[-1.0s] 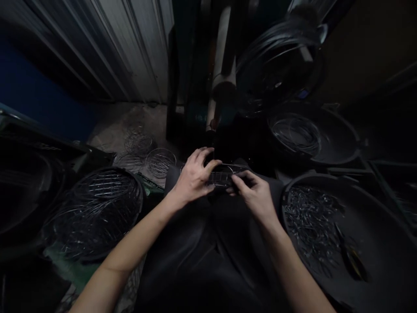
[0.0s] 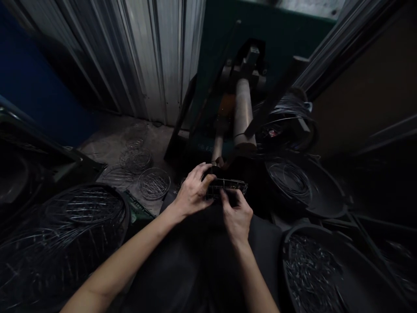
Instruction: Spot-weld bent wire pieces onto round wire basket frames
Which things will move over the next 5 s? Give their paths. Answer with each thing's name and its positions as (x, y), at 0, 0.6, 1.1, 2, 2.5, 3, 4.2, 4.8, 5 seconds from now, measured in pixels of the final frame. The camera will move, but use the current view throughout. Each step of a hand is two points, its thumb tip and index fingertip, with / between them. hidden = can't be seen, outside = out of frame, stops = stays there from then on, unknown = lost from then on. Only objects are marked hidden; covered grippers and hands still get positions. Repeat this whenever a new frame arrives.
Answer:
round wire basket frame: (225, 186) (226, 177) (226, 176) (187, 245) (168, 242) (171, 245) (171, 247) (256, 259) (267, 250)
left hand: (210, 196)/(215, 180) (213, 186)/(216, 173) (212, 181)/(217, 171) (134, 282)/(148, 288) (109, 280)/(118, 287) (114, 270)/(107, 239) (112, 264)/(118, 243) (191, 212)/(195, 210) (200, 200)/(204, 205)
right hand: (223, 190)/(223, 194) (223, 183)/(223, 185) (222, 180)/(221, 182) (236, 236)/(235, 234) (202, 227)/(206, 227) (199, 230)/(195, 222) (204, 234)/(197, 218) (330, 271)/(304, 232) (343, 263)/(315, 229)

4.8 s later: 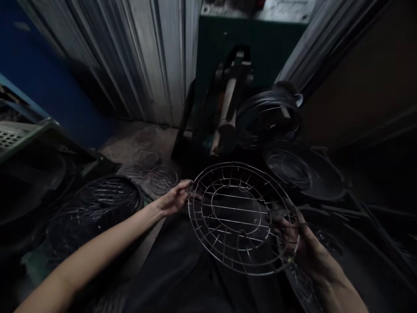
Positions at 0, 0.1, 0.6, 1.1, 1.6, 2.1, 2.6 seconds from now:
round wire basket frame: (241, 217) (250, 210) (246, 202) (239, 207) (238, 221) (251, 225) (251, 220)
left hand: (190, 182)/(194, 185) (197, 175)/(202, 181) (196, 168)/(201, 170) (194, 172)/(199, 169) (201, 186)/(203, 187) (209, 188)/(210, 183) (208, 185)/(210, 178)
right hand: (297, 220)/(285, 200) (307, 213)/(295, 197) (302, 209)/(290, 192) unknown

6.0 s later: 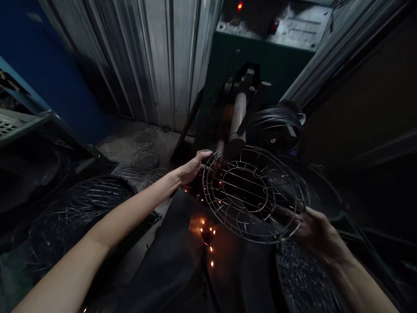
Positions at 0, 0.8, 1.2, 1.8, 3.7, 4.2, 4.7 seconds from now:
round wire basket frame: (251, 193) (262, 205) (263, 250) (249, 278) (158, 197) (186, 179) (193, 168)
left hand: (212, 152)/(215, 153) (211, 161)/(222, 170) (212, 195)/(217, 193) (216, 223)/(217, 211) unknown

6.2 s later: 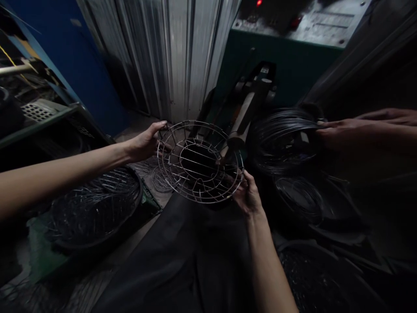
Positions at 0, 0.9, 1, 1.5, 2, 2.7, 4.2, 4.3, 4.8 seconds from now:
round wire basket frame: (199, 162) (198, 165) (198, 168) (198, 173) (200, 167) (201, 166) (191, 168) (185, 178) (211, 265)
left hand: (168, 122)/(173, 132) (163, 136)/(168, 138) (161, 142)/(165, 141) (160, 149)/(164, 145) (160, 138)/(163, 144) (161, 138)/(162, 134) (189, 106)/(200, 100) (180, 126)/(193, 117) (204, 211)/(208, 200)
right hand: (243, 171)/(236, 168) (243, 167)/(236, 163) (243, 167)/(233, 165) (241, 171)/(230, 167) (244, 164)/(231, 162) (252, 168)/(251, 172) (218, 188)/(220, 199) (219, 200)/(217, 209) outside

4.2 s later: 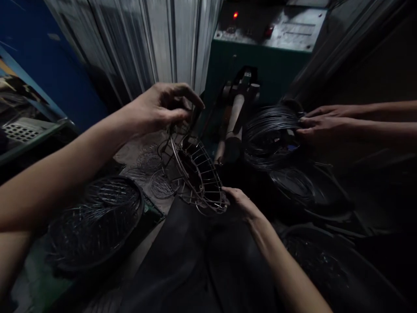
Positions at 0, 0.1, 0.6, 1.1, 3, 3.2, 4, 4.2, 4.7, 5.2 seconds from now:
round wire basket frame: (195, 172) (190, 182) (225, 262) (243, 272) (225, 223) (221, 221) (207, 187) (213, 175) (211, 173) (203, 182)
left hand: (190, 116)/(198, 110) (183, 135)/(192, 126) (210, 211)/(213, 201) (243, 224)/(246, 212) (195, 228)/(194, 223) (202, 223)/(202, 213) (199, 180)/(201, 183) (201, 174)/(202, 175) (203, 169)/(205, 168) (203, 175)/(205, 174)
right hand: (222, 187)/(224, 198) (224, 198)/(223, 208) outside (244, 227)/(241, 213) unknown

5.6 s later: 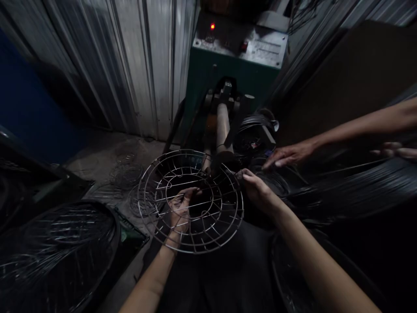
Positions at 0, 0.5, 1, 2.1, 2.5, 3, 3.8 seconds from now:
left hand: (190, 191)/(193, 191) (190, 191)/(194, 190) (190, 187)/(194, 187) (189, 185)/(186, 179) (193, 185)/(189, 178) stops
right hand: (242, 177)/(239, 180) (240, 179)/(239, 172) (237, 176)/(237, 168) (238, 186)/(241, 172) (239, 183)/(240, 171) (233, 178)/(231, 170) (220, 174)/(222, 176)

